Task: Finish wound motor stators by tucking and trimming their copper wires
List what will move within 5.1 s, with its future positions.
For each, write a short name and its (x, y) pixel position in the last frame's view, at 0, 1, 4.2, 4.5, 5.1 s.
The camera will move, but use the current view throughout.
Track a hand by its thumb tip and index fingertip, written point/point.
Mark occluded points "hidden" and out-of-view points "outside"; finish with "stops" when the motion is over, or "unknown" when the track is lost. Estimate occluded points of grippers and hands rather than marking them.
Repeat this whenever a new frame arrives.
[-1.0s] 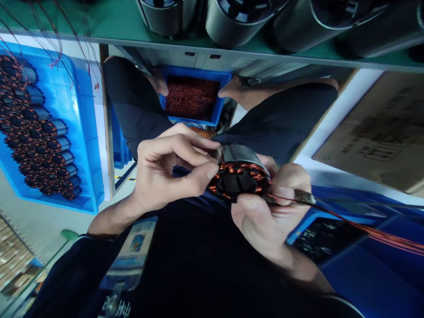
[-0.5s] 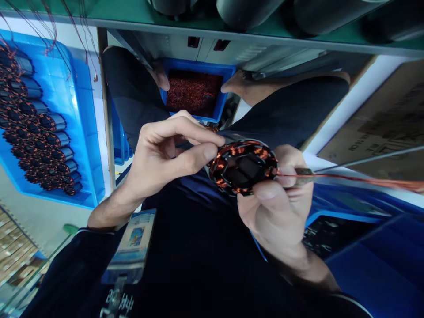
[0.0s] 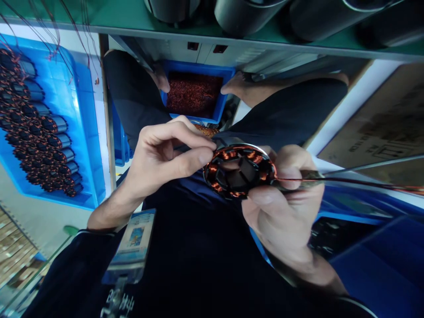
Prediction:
copper-wound motor stator: (239, 169) (231, 171) (215, 165) (212, 162) (214, 165)
thin metal pick tool: (303, 177) (315, 181) (257, 188) (246, 187) (244, 191)
left hand: (215, 160)/(219, 154) (214, 164)/(196, 166) (212, 200)/(225, 139) (210, 199)/(224, 136) (215, 207)/(228, 139)
right hand: (238, 183)/(276, 183) (225, 195)/(290, 186) (237, 185)/(263, 168) (237, 182)/(249, 173) (238, 186)/(248, 176)

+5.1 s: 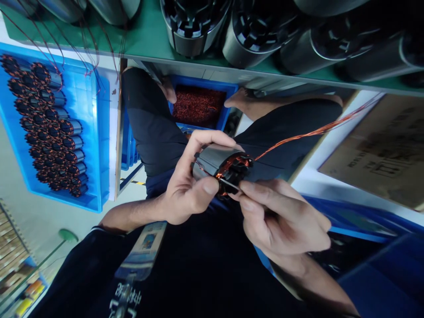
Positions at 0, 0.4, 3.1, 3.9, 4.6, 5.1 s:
copper-wound motor stator: (222, 168) (224, 173) (213, 177) (220, 175) stops
thin metal pick tool: (246, 193) (250, 197) (243, 197) (242, 191) (239, 186) (235, 190)
left hand: (222, 203)/(233, 147) (225, 199)/(240, 148) (235, 205)/(231, 163) (245, 208)/(234, 161) (241, 204)/(237, 163) (226, 195)/(231, 160)
right hand: (241, 190)/(250, 179) (230, 198)/(249, 177) (257, 199)/(236, 191) (251, 200)/(232, 182) (247, 193)/(236, 180) (241, 194)/(226, 180)

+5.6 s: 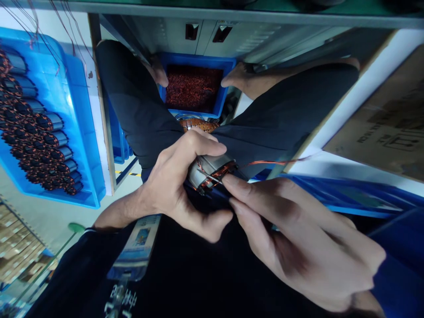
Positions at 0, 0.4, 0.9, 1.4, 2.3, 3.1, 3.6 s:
copper-wound motor stator: (211, 170) (211, 174) (212, 179) (207, 180) (208, 165) (209, 168) (208, 164)
thin metal pick tool: (233, 190) (233, 190) (233, 195) (230, 198) (232, 180) (236, 174) (235, 174)
right hand: (241, 192)/(222, 179) (246, 196)/(224, 182) (237, 196)/(224, 183) (238, 195)/(220, 182) (242, 180)/(221, 171) (251, 179)/(230, 164) (251, 176)/(231, 162)

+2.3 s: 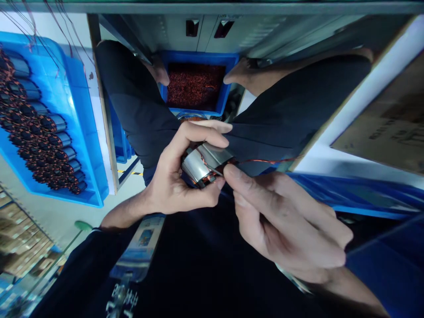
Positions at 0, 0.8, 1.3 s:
left hand: (222, 181)/(228, 149) (259, 196)/(244, 153) (243, 188)/(230, 145)
right hand: (243, 179)/(220, 171) (252, 179)/(230, 164) (251, 175)/(230, 162)

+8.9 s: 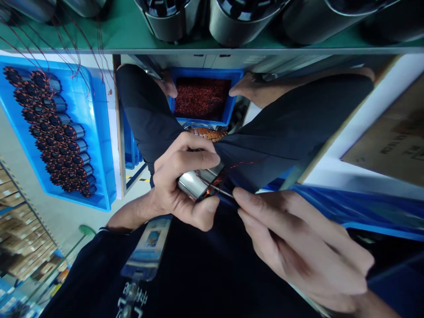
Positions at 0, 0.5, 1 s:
thin metal pick tool: hidden (241, 206) (264, 210)
left hand: (248, 191)/(235, 159) (225, 213)/(222, 166) (203, 210)/(215, 162)

